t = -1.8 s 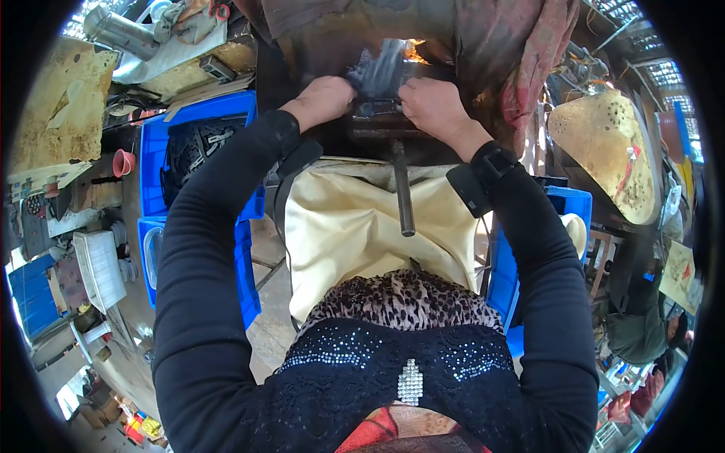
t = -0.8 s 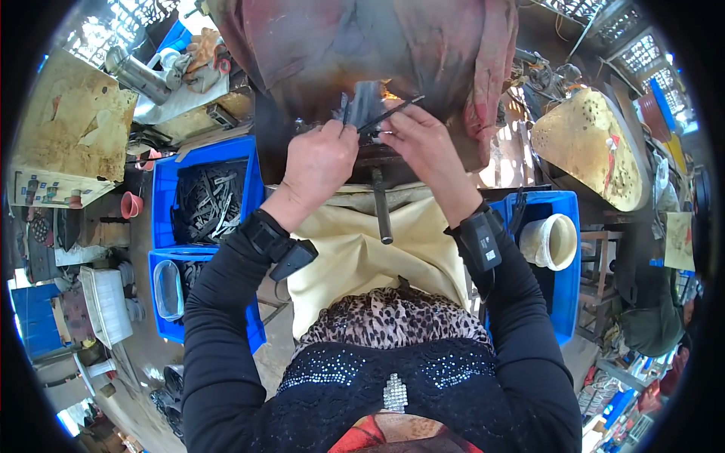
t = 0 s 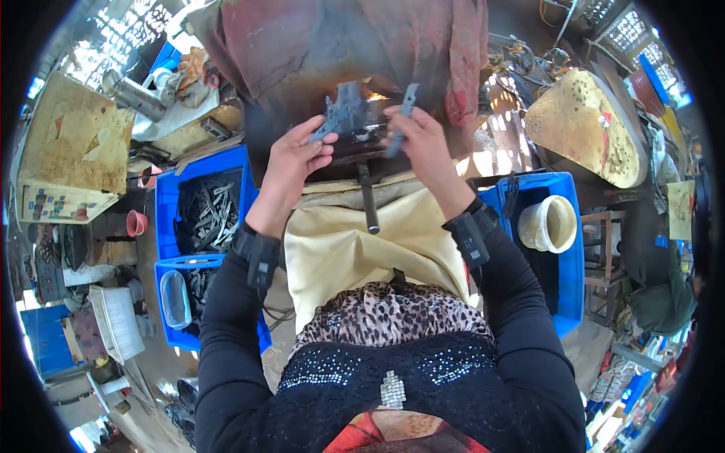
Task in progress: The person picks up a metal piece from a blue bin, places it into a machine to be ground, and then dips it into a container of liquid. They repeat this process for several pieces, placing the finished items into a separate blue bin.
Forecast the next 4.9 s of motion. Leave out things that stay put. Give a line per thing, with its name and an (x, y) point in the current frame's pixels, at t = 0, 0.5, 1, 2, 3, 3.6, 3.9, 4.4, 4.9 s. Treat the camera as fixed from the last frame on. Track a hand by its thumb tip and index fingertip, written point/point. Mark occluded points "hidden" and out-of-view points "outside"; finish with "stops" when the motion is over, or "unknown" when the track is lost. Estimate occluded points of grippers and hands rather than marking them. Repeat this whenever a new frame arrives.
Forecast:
hinged metal clamp with rod handle: (367, 188) (367, 188) (367, 188) (364, 170) (338, 68) (334, 85) stops
flat dark metal blade blank: (402, 118) (421, 115) (419, 117) (419, 117) hidden (430, 121) (433, 122) (429, 119) (427, 121)
flat dark metal blade blank: (328, 122) (337, 123) (346, 131) (350, 132) hidden hidden hidden hidden hidden
left hand: (321, 139)/(326, 121) (323, 131)/(330, 123) (323, 138)/(335, 131) (370, 228)/(384, 219) (311, 50)/(299, 31) (218, 224)/(219, 224) (223, 225)/(225, 228) (210, 227)/(209, 221) (277, 165)/(281, 145)
right hand: (399, 117)/(391, 114) (423, 125)/(430, 130) (421, 127)/(428, 131) (421, 128)/(427, 130) (420, 128)/(427, 130) (426, 128)/(433, 126) (430, 128)/(438, 125) (427, 124)/(432, 120) (422, 124)/(430, 123)

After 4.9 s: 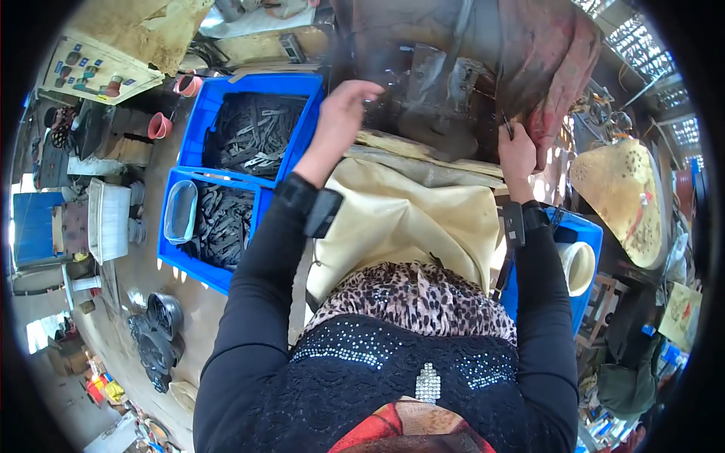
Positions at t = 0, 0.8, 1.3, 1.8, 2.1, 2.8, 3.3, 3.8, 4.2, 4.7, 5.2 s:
hinged metal clamp with rod handle: (453, 54) (453, 54) (454, 48) (458, 42) (458, 44) (454, 55) (452, 52) (451, 57) (449, 54) (445, 54) (442, 70)
flat dark metal blade blank: (507, 126) (524, 82) hidden hidden hidden hidden outside outside outside outside (470, 66)
left hand: (355, 107)/(369, 88) (398, 109)/(397, 111) (408, 107)/(406, 110) (407, 106)/(403, 109) (407, 109)/(403, 111) (405, 113)/(403, 113) (402, 113)/(399, 115) (402, 114)/(398, 116) (401, 113)/(398, 116) (401, 115)/(398, 118) (386, 89)/(392, 84)
right hand: (504, 127)/(509, 129) (510, 92)/(518, 97) outside outside outside outside outside/(469, 2) outside/(468, 3) outside/(467, 4) outside/(467, 1) (462, 72)/(473, 70)

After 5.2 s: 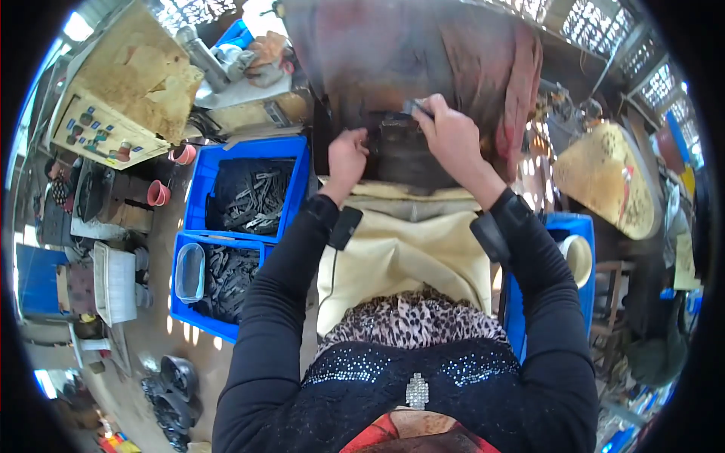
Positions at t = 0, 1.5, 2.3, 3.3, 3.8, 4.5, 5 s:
hinged metal clamp with rod handle: (403, 118) (415, 205) stops
flat dark metal blade blank: (424, 109) (426, 141) (472, 147) stops
flat dark metal blade blank: hidden (411, 154) (394, 140) (398, 151) (399, 151) (404, 152) (425, 147)
left hand: (361, 144)/(365, 138) (405, 164)/(397, 165) (374, 146)/(384, 137) (375, 154)/(389, 149) (377, 153)/(393, 148) (376, 155)/(390, 152) (405, 184)/(424, 179)
right hand: (417, 116)/(427, 111) (420, 139)/(417, 134) (474, 155)/(475, 149) (475, 159)/(478, 152) unknown

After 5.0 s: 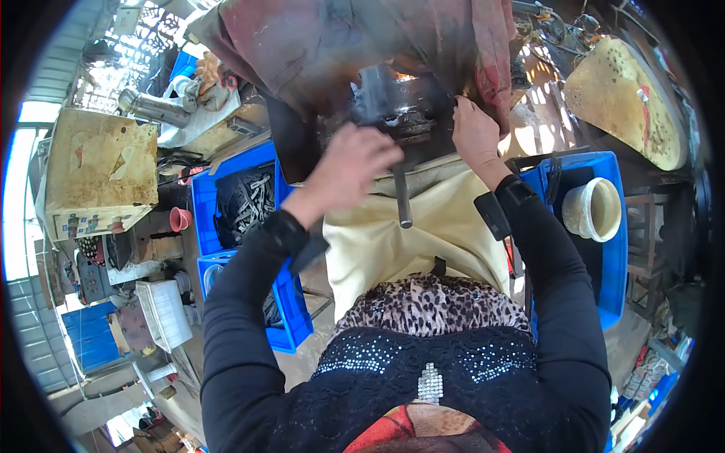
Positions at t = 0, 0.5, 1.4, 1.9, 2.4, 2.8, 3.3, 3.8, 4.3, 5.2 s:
hinged metal clamp with rod handle: (401, 185) (378, 122) (352, 55) stops
flat dark metal blade blank: (453, 100) hidden hidden (462, 92) (469, 88) (473, 88) stops
left hand: (374, 166)/(394, 153) (388, 140)/(381, 118) (308, 47)/(303, 45) (240, 226)/(239, 222) (251, 218)/(252, 216) (265, 214)/(260, 216) (287, 208)/(284, 206) (271, 206)/(262, 200) (269, 198)/(267, 185) (272, 218)/(280, 204)
right hand: (457, 110)/(458, 99) (455, 109)/(456, 100) (463, 109)/(464, 102) (465, 104)/(465, 96) (472, 101)/(471, 93) stops

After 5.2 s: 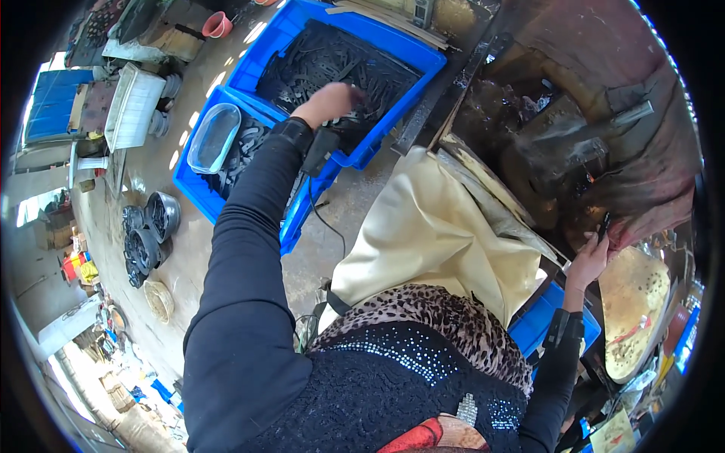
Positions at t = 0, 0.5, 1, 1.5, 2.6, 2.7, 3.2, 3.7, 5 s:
hinged metal clamp with rod handle: (609, 125) (609, 125) (609, 125) (609, 125) (609, 125) (609, 125) (601, 134) (598, 128) (605, 166)
flat dark metal blade blank: (603, 228) (604, 231) (601, 230) (595, 215) (606, 213) (606, 201) (638, 96) (633, 83) (632, 181)
flat dark metal blade blank: hidden (347, 93) (370, 95) (521, 133) (532, 119) (521, 122) (543, 144) (546, 126) hidden
left hand: (350, 113)/(368, 106) (386, 101)/(382, 104) (377, 97)/(379, 91) (518, 140)/(526, 127) (528, 142)/(516, 136) (518, 145)/(507, 138) (518, 151)/(517, 146) (517, 154)/(534, 138) (516, 126)/(533, 117)
right hand: (596, 235)/(599, 226) (597, 239)/(601, 232) (591, 235)/(595, 227) (586, 221)/(582, 215) (596, 218)/(591, 223) (598, 206)/(592, 210) (636, 94)/(642, 96) (630, 85)/(634, 93) (618, 182)/(622, 178)

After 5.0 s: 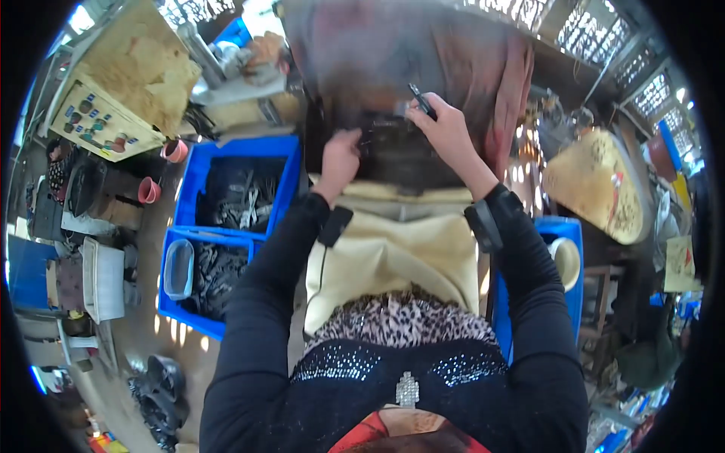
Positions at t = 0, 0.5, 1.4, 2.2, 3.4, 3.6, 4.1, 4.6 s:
hinged metal clamp with rod handle: (399, 116) (409, 201) stops
flat dark metal blade blank: (423, 102) (402, 243) hidden (431, 143) (433, 174) (417, 172) (455, 157) (453, 159)
flat dark metal blade blank: hidden hidden (399, 153) (426, 126) hidden hidden hidden hidden
flat dark metal blade blank: hidden hidden (374, 145) (375, 129) (394, 148) (408, 148) (386, 146) (393, 153)
left hand: (354, 150)/(359, 135) (360, 155)/(359, 156) (360, 160)/(361, 162) (361, 148)/(360, 153) (392, 149)/(396, 148) (402, 157)/(408, 153) (365, 151)/(379, 143) (363, 157)/(384, 151)
right hand: (410, 113)/(418, 108) (409, 248)/(408, 232) (413, 157)/(413, 156) (424, 136)/(420, 136) (437, 156)/(428, 154) (415, 166)/(408, 168) (456, 165)/(460, 159) (454, 167)/(458, 161)

